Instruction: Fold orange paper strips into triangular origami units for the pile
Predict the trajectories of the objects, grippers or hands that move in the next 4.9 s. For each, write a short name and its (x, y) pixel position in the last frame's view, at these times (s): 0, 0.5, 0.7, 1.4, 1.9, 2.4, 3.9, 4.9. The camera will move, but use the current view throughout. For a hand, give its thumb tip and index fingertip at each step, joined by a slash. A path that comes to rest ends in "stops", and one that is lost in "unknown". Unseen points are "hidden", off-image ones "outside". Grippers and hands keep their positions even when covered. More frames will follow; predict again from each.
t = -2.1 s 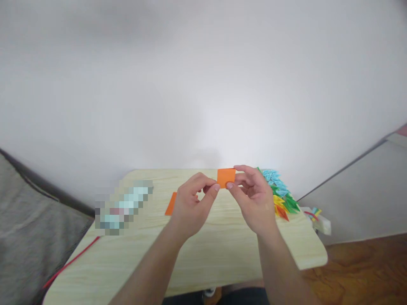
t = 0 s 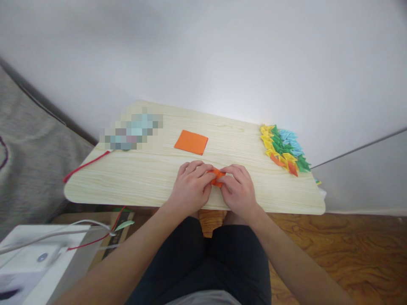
left hand: (210, 180)/(218, 178) (211, 189)/(221, 188) (210, 191)/(220, 189) (209, 193)/(218, 192) (210, 192)/(218, 191) (210, 191)/(218, 189) (217, 199)/(221, 193) (222, 194)/(228, 183)
right hand: (224, 182)/(215, 183) (235, 192)/(225, 188) (233, 193)/(224, 189) (225, 187)/(223, 186) (226, 184)/(225, 186) (225, 184)/(226, 186) (230, 182)/(233, 183) (230, 181)/(232, 178)

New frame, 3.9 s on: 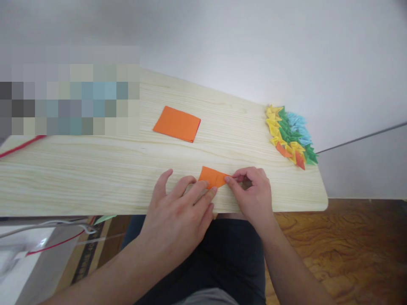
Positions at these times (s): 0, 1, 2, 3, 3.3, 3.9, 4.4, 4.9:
folded orange paper strip: (214, 178) (223, 171) (221, 174) (221, 175) (222, 174) (222, 173) (220, 173) (219, 176)
left hand: (213, 203)/(219, 194) (219, 197)/(228, 182) (216, 182)/(215, 184) (214, 174)/(213, 177) (214, 174)/(215, 176) (215, 175)/(214, 177) (209, 175)/(215, 177) (206, 175)/(216, 176)
right hand: (230, 178)/(233, 180) (230, 178)/(232, 174) (226, 183)/(223, 183) (224, 183)/(224, 183) (224, 183)/(223, 183) (223, 182)/(219, 176) (222, 181)/(220, 177) (224, 184)/(221, 175)

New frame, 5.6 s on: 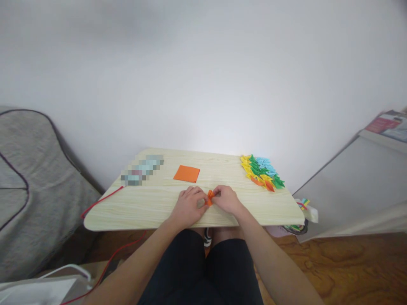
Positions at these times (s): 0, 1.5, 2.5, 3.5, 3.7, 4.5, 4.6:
folded orange paper strip: (209, 198) (220, 132) (217, 122) (219, 125) (219, 125) (219, 128) (219, 129)
left hand: (207, 205)/(208, 204) (216, 136)/(217, 132) (215, 128)/(214, 127) (211, 129)/(210, 125) stops
right hand: (211, 196)/(213, 191) (221, 124)/(223, 121) (221, 129)/(220, 128) (224, 126)/(227, 125) (221, 127)/(223, 124) (221, 131)/(221, 139) (221, 131)/(221, 139)

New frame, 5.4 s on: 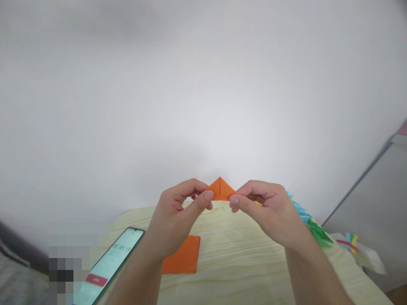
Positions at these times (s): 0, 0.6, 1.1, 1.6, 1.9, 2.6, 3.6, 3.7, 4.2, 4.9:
folded orange paper strip: (220, 190) (222, 187) (228, 189) (230, 188) (239, 181) (226, 189) (231, 189) (227, 191) (219, 187) (217, 186)
left hand: (211, 194)/(211, 202) (213, 194)/(214, 202) (215, 193)/(219, 204) (218, 197)/(219, 214) (218, 199)/(218, 216) (214, 196)/(215, 206) (212, 196)/(213, 195) (214, 198)/(214, 186) (213, 195)/(212, 193) (211, 199)/(206, 196)
right hand: (232, 198)/(233, 208) (233, 193)/(234, 201) (227, 196)/(227, 205) (230, 193)/(230, 200) (238, 186)/(240, 193) (235, 187)/(233, 207) (232, 194)/(230, 195) (233, 196)/(230, 196) (232, 193)/(230, 184) (229, 201)/(230, 191)

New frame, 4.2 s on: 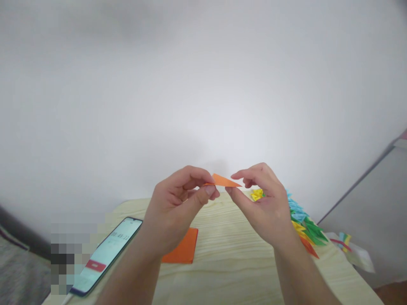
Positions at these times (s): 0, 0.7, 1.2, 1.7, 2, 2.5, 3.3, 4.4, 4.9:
folded orange paper strip: (222, 181) (220, 180) (219, 183) (222, 182) (224, 183) (225, 183) (231, 186) stops
left hand: (216, 189)/(215, 187) (214, 193)/(208, 190) (213, 193)/(207, 192) (217, 194)/(211, 194) (217, 194)/(209, 195) (214, 192)/(205, 189) (223, 194)/(216, 190) (218, 197)/(217, 193) (220, 195)/(217, 194)
right hand: (234, 188)/(233, 179) (231, 196)/(233, 186) (234, 199)/(232, 194) (233, 191)/(237, 192) (233, 193)/(246, 193) (234, 192)/(248, 190) (230, 193)/(235, 171) (230, 195)/(231, 190) (231, 195)/(228, 196)

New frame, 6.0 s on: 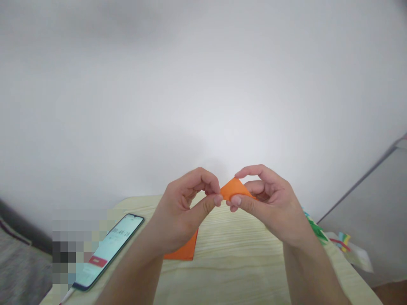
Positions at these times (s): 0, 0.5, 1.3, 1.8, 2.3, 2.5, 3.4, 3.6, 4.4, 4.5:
folded orange paper strip: (235, 189) (228, 187) (236, 187) (227, 183) (230, 179) (230, 185) (226, 193) (226, 194) (229, 189) (229, 190)
left hand: (222, 197)/(217, 195) (218, 192)/(214, 187) (228, 195)/(220, 211) (218, 191)/(212, 208) (217, 186)/(213, 206) (219, 188)/(213, 201) (219, 181)/(220, 182) stops
right hand: (233, 198)/(235, 179) (237, 192)/(238, 207) (231, 196)/(233, 206) (237, 189)/(239, 201) (236, 190)/(238, 192) (235, 195)/(238, 198) (232, 202)/(231, 199) (232, 203)/(231, 199) (235, 195)/(236, 195) (236, 196)/(236, 196)

